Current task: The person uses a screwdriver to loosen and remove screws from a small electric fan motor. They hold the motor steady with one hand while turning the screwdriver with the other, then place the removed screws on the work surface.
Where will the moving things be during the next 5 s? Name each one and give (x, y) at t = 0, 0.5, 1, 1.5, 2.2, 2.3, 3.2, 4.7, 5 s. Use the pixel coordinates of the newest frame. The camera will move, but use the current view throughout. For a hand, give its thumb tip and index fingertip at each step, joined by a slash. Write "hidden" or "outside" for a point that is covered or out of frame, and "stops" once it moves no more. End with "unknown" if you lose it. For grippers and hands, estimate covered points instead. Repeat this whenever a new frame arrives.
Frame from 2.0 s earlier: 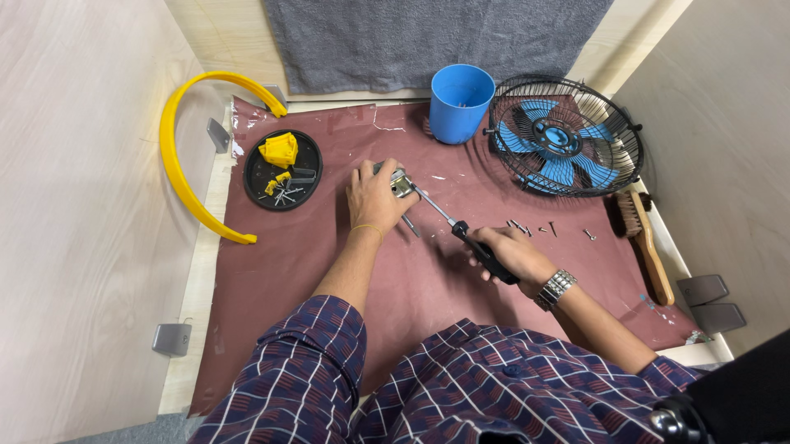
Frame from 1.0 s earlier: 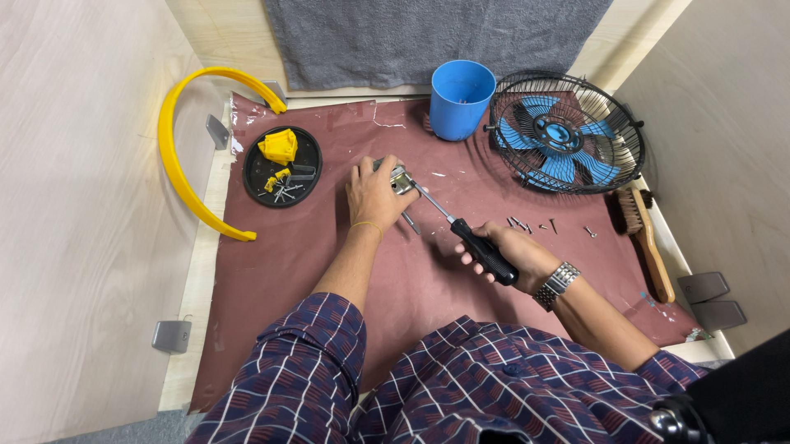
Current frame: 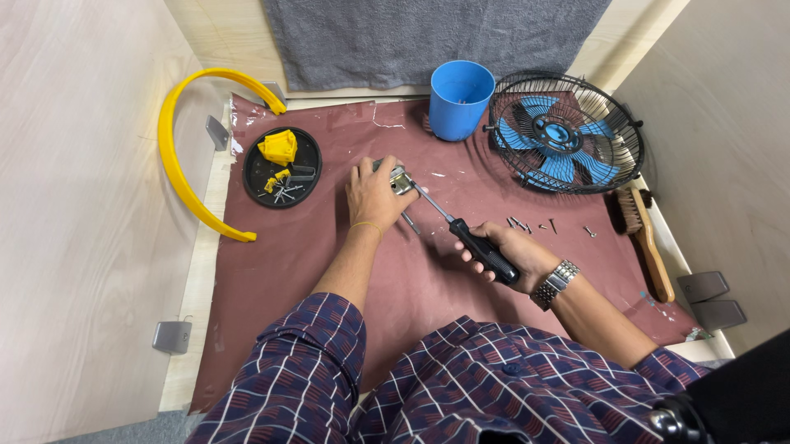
right hand: (476, 228)/(461, 248) (477, 231)/(465, 246) (475, 233)/(470, 244) (475, 231)/(467, 246) (479, 231)/(462, 252) (477, 232)/(464, 250) (476, 228)/(462, 244) (493, 240)/(470, 252) (474, 252)/(476, 244)

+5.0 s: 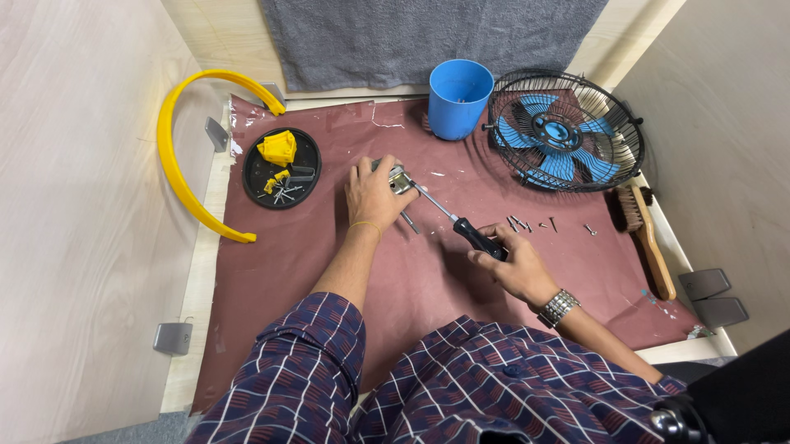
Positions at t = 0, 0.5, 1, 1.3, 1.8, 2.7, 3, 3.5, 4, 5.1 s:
right hand: (473, 252)/(475, 244) (488, 234)/(471, 243) (495, 227)/(474, 243) (477, 239)/(467, 249) (489, 231)/(471, 243) (471, 236)/(465, 244) (474, 235)/(467, 245) (467, 236)/(463, 246) (470, 230)/(455, 248) (479, 227)/(460, 239)

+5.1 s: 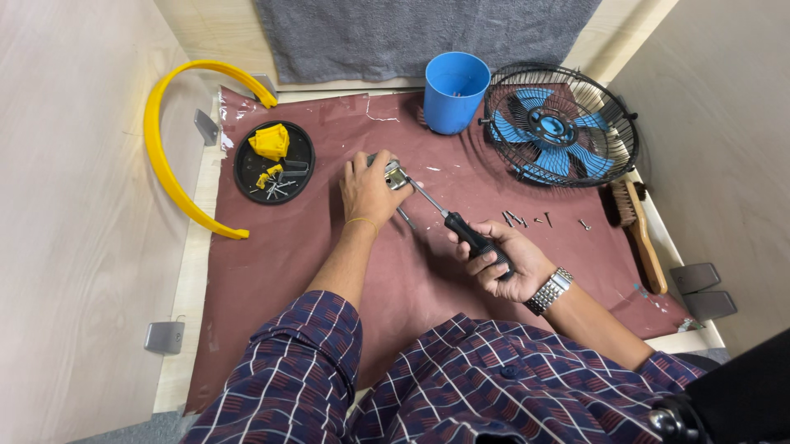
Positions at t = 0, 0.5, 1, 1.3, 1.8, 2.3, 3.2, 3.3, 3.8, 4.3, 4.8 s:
right hand: (475, 223)/(456, 235) (468, 228)/(454, 250) (470, 228)/(455, 248) (464, 232)/(460, 246) (467, 224)/(454, 246) (464, 227)/(451, 248) (466, 227)/(452, 248) (465, 228)/(453, 247) stops

